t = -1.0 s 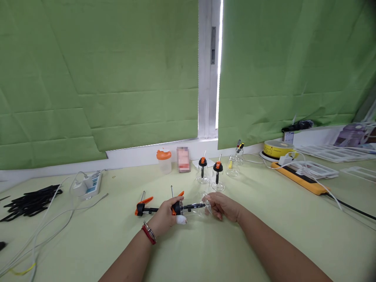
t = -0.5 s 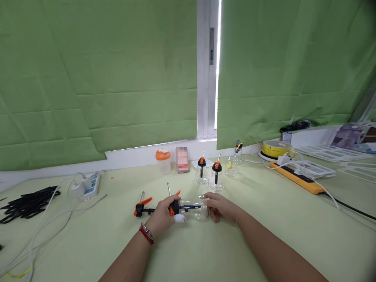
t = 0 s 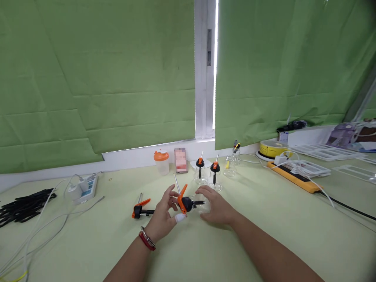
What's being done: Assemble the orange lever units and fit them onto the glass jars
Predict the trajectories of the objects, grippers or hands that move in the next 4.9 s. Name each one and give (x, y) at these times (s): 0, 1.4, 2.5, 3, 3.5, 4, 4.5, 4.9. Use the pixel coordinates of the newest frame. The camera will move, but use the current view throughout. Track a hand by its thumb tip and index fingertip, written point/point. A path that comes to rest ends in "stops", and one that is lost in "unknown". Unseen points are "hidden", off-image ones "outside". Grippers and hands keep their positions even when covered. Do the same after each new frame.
black pump lid with orange lever: (186, 204) (229, 167) stops
clear glass jar: (200, 204) (228, 181) stops
black pump lid with orange lever: (137, 211) (154, 203) (157, 204) (157, 203) (158, 204) (155, 201) (161, 198) (172, 202)
clear glass jar: (229, 167) hidden (232, 162) (240, 162) (270, 150) (196, 184) (201, 196) (195, 205)
black plastic pump tube: (150, 212) (168, 209) (173, 210) (172, 209) (174, 206) (172, 200) (179, 197) (191, 204)
left hand: (183, 213)/(176, 186) (158, 201)/(155, 195) (158, 215)/(163, 200) (156, 215)/(164, 200) (161, 212)/(163, 199) (161, 206)/(160, 197) (167, 204)/(165, 193) (178, 211)/(177, 198)
right hand: (203, 214)/(195, 193) (238, 179)/(235, 173) (231, 175)/(237, 165) (233, 169)/(242, 165) (254, 157)/(266, 154) (202, 201)/(201, 179) (215, 208)/(203, 189) (208, 216)/(196, 195)

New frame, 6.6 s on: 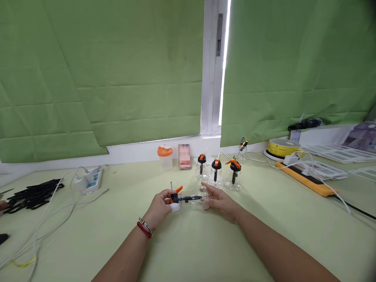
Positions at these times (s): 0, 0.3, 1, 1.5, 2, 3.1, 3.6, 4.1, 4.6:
right hand: (206, 200)/(202, 183) (207, 190)/(201, 185) (206, 191)/(202, 195) (206, 201)/(202, 184) (206, 192)/(200, 191) (206, 199)/(201, 184) (206, 195)/(200, 190) (207, 191)/(199, 194) (207, 190)/(199, 191)

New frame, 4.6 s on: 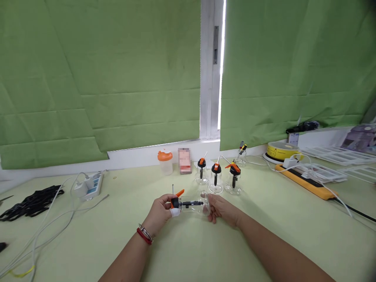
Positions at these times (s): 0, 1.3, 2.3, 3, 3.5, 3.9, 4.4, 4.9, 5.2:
right hand: (208, 194)/(200, 195) (206, 201)/(201, 187) (206, 204)/(202, 187) (207, 197)/(201, 192) (206, 198)/(200, 193) (207, 193)/(200, 194) (206, 201)/(201, 187) (207, 196)/(201, 193) (206, 207)/(201, 186)

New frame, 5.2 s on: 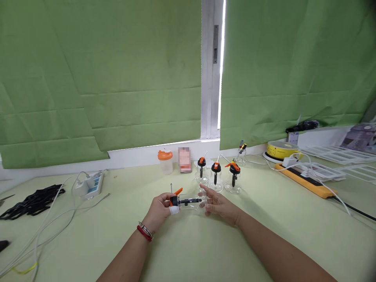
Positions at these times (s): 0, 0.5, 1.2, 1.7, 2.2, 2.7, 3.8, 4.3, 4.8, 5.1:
black pump lid with orange lever: (174, 201) (175, 201) (175, 202) (175, 197) (190, 195) (178, 196) (168, 202) (169, 201) (162, 199) (161, 198)
clear glass jar: (193, 203) (194, 203) (194, 203) (194, 209) (192, 215) (178, 226) (167, 229) (167, 229) (167, 222) (167, 221)
black plastic pump tube: (193, 201) (194, 202) (194, 202) (191, 207) (192, 211) (177, 224) (166, 224) (166, 225) (165, 218) (166, 217)
left hand: (181, 209)/(178, 198) (181, 209)/(178, 199) (182, 210)/(179, 199) (181, 203)/(178, 189) (192, 219)/(191, 197) (182, 216)/(184, 200) (172, 198)/(172, 197) (173, 197)/(173, 198) (166, 193)/(166, 195) (165, 193)/(165, 194)
right hand: (206, 206)/(201, 185) (205, 201)/(201, 187) (205, 198)/(200, 188) (202, 219)/(197, 198) (196, 233)/(193, 209) (204, 195)/(199, 205) (191, 193)/(193, 198) (190, 192)/(193, 197) (191, 201)/(193, 200) (188, 202)/(190, 201)

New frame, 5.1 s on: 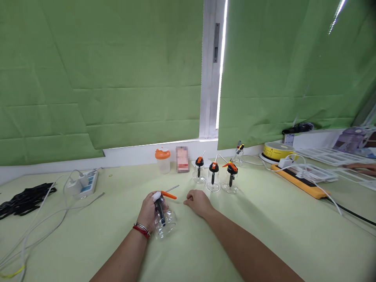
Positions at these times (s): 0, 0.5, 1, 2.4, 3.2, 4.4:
black pump lid with orange lever: (158, 198) (156, 196) (157, 201) (156, 203) (156, 203) (173, 199)
clear glass jar: (164, 222) (177, 200) (177, 206) (178, 204) (235, 190) (236, 186)
black plastic pump tube: (162, 218) (177, 199) (176, 203) (171, 201) (174, 200) (189, 201)
left hand: (162, 193)/(162, 194) (160, 190)/(161, 190) (161, 187)/(159, 198) (160, 189)/(156, 200) (158, 193)/(156, 200) (180, 204)/(178, 196)
right hand: (185, 202)/(187, 201) (190, 187)/(184, 198) (186, 219)/(180, 188) (185, 212)/(176, 214) (232, 200)/(239, 187) (192, 199)/(191, 208)

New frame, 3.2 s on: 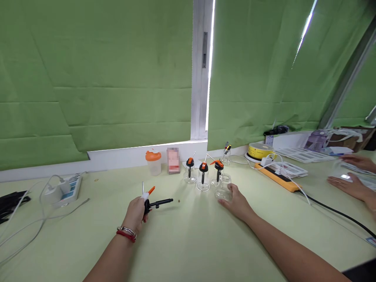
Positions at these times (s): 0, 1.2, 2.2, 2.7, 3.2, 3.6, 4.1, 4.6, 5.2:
black pump lid with orange lever: (147, 206) (165, 201) (169, 206) stops
black plastic pump tube: (165, 201) (181, 202) stops
left hand: (149, 195)/(147, 203) (172, 205)/(169, 197) (174, 206)/(171, 214) stops
right hand: (221, 198)/(227, 186) (183, 199)/(182, 208) (183, 207)/(178, 203) stops

